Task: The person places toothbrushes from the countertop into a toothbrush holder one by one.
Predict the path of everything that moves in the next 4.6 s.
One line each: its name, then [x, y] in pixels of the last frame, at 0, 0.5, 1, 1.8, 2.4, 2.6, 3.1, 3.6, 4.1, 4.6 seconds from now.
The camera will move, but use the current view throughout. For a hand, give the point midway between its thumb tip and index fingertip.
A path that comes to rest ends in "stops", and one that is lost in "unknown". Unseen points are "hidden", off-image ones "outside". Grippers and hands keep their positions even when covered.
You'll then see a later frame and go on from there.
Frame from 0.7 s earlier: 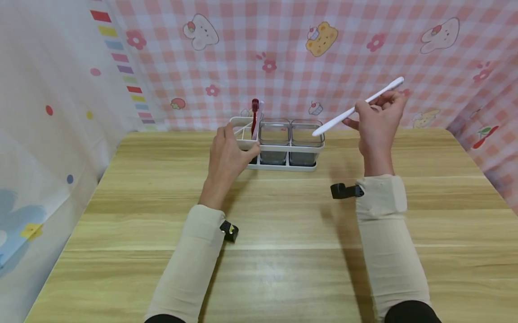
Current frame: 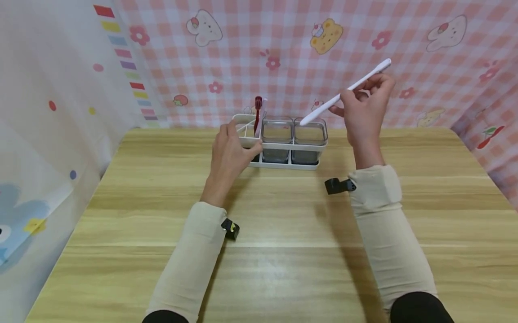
white toothbrush: [346, 92] [318, 96] [302, 101] [287, 105] [282, 106] [282, 106] [278, 108] [270, 110] [266, 112] [264, 115]
right hand: [350, 87] [323, 91] [306, 95] [289, 99] [286, 101] [285, 101] [280, 103] [270, 106] [265, 111] [263, 114]

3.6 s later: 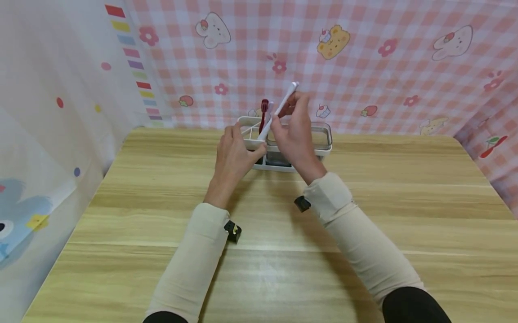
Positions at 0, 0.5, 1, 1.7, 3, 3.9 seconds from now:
white toothbrush: [277, 113] [272, 115] [271, 118] [268, 121] [262, 128] [262, 131]
right hand: [276, 109] [271, 114] [269, 117] [267, 120] [263, 129] [263, 133]

